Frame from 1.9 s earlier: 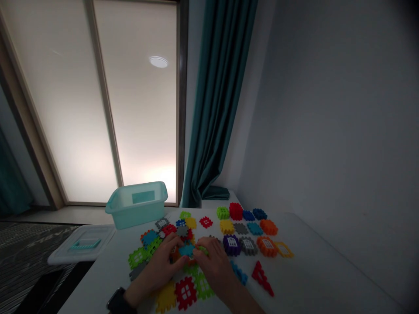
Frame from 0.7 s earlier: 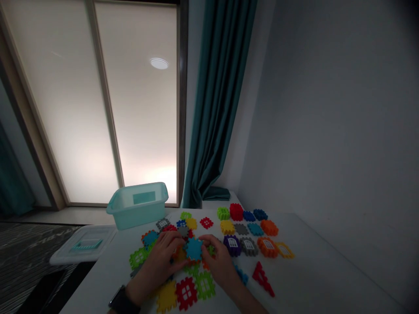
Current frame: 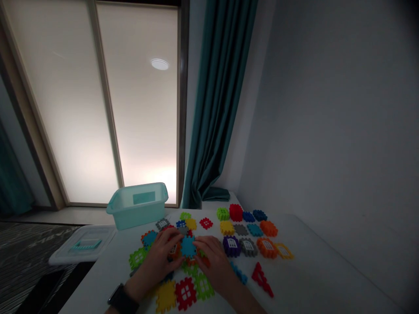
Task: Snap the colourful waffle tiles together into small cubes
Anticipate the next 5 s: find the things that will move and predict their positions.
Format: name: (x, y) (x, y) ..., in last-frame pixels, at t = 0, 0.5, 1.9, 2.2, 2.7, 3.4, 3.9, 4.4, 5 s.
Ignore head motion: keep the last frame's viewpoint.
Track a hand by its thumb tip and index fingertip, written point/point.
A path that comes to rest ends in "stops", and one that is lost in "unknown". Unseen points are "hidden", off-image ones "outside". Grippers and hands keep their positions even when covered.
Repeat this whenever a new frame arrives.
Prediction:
light blue square waffle tile: (189, 247) (189, 247) (190, 252) (189, 245) (190, 246) (191, 249) (192, 251) (205, 248) (240, 226)
left hand: (180, 257)/(184, 238) (182, 258)/(185, 242) (186, 259)/(187, 254) (184, 257)/(185, 241) (183, 258)/(185, 240) (185, 244)/(179, 260) (187, 260)/(187, 255) (196, 262)/(199, 243) (236, 238)/(235, 224)
right hand: (198, 254)/(192, 247) (199, 253)/(192, 250) (200, 255)/(194, 256) (200, 254)/(194, 253) (200, 253)/(194, 251) (201, 247)/(197, 248) (203, 252)/(197, 257) (218, 257)/(208, 252) (251, 232)/(245, 228)

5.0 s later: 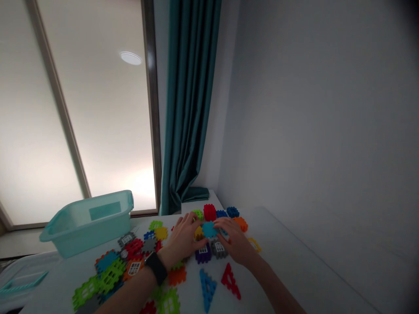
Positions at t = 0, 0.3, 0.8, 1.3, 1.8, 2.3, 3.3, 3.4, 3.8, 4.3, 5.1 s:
light blue square waffle tile: (209, 229) (223, 223) (229, 225) stops
lime green window waffle tile: (113, 273) (113, 273) (113, 273) (113, 273) (113, 273) (113, 273) (113, 273) (113, 273) (113, 273) (115, 270) (122, 260)
left hand: (205, 242)/(205, 228) (220, 233)/(218, 220) (228, 232)/(224, 223) (228, 234)/(223, 225) (227, 235)/(222, 225) (220, 236)/(217, 226) (130, 250)/(133, 250) (127, 253)/(132, 251) (116, 265)/(122, 256) (110, 286)/(122, 259) (114, 277)/(127, 240)
right hand: (219, 234)/(214, 231) (242, 222)/(237, 220) (249, 222)/(244, 219) (249, 223)/(243, 219) (249, 223)/(244, 220) (234, 230)/(228, 227) (159, 248)/(153, 247) (151, 254)/(144, 255) (141, 273)/(131, 270) (142, 273)/(132, 271) (145, 262)/(136, 259)

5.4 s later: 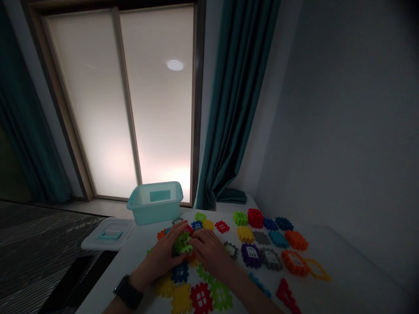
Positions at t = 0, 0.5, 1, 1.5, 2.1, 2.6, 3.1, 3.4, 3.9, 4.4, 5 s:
lime green window waffle tile: (183, 243) (191, 236) (193, 239) (192, 242) (194, 242) (192, 247) (195, 245) (194, 244) (192, 240) (193, 240) (194, 244)
left hand: (181, 254)/(188, 225) (182, 246)/(186, 228) (185, 251)/(188, 231) (184, 252)/(188, 233) (184, 251)/(188, 243) (181, 245)/(190, 241) (184, 249)/(190, 238) (185, 255)/(189, 236) (185, 251)/(188, 232) (187, 242)/(186, 245) (189, 241)/(185, 252)
right hand: (195, 247)/(189, 248) (200, 238)/(197, 239) (198, 236)/(194, 232) (201, 259)/(192, 231) (201, 256)/(195, 237) (202, 258)/(193, 238) (203, 258)/(195, 237) (203, 255)/(195, 236) (202, 249)/(194, 234) (202, 235)/(199, 238) (200, 236)/(199, 240)

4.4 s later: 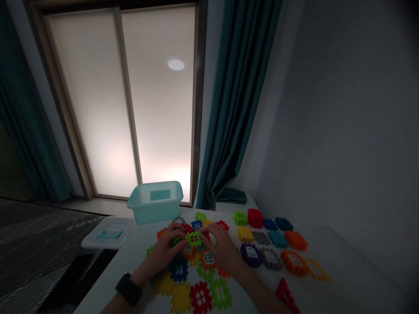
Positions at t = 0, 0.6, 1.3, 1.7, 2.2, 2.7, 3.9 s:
lime green window waffle tile: (193, 239) (193, 243) (192, 238) (191, 236) (193, 238) (202, 234) (239, 214)
left hand: (187, 241)/(186, 244) (188, 240)/(185, 251) (187, 239)/(188, 249) (186, 249)/(188, 233) (186, 250)/(189, 232) (192, 245)/(196, 229) (235, 218)/(232, 212)
right hand: (202, 235)/(199, 237) (200, 235)/(199, 239) (200, 238)/(197, 243) (201, 244)/(197, 244) (203, 246)/(198, 245) (214, 240)/(207, 236) (269, 209)/(263, 203)

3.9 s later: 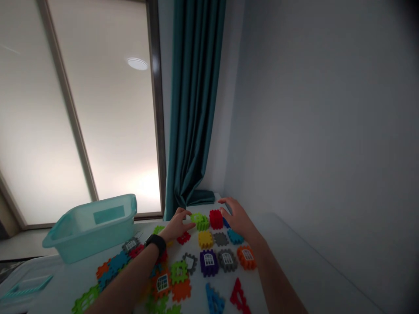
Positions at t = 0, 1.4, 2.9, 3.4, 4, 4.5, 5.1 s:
light blue square waffle tile: (118, 261) (118, 261) (118, 261) (121, 260) (138, 252) (157, 261) (158, 259)
left hand: (195, 224)/(192, 218) (199, 226)/(196, 214) (118, 262)/(124, 255) (115, 273)/(120, 261) (129, 268)/(132, 236) (148, 278)/(148, 249) (144, 274)/(146, 255)
right hand: (223, 209)/(218, 204) (223, 209)/(219, 204) (178, 247)/(174, 243) (177, 251)/(172, 246) (172, 262)/(167, 240) (163, 276)/(153, 252) (163, 274)/(158, 256)

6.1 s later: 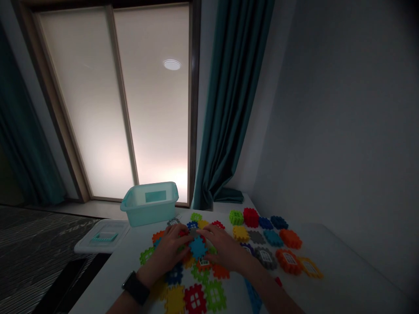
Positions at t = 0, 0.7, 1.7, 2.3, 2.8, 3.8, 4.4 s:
light blue square waffle tile: (198, 248) (197, 242) (197, 244) (197, 241) (195, 239) (198, 238) (195, 236)
left hand: (188, 247)/(195, 242) (192, 253)/(192, 236) (186, 243)/(193, 238) (189, 251)/(193, 234) (190, 245)/(192, 239) (190, 247)/(194, 230) (189, 238)/(191, 240)
right hand: (207, 259)/(196, 237) (204, 259)/(199, 237) (205, 257)/(196, 237) (204, 254)/(200, 236) (203, 240)/(197, 239) (203, 235)/(202, 235) (206, 236)/(201, 239)

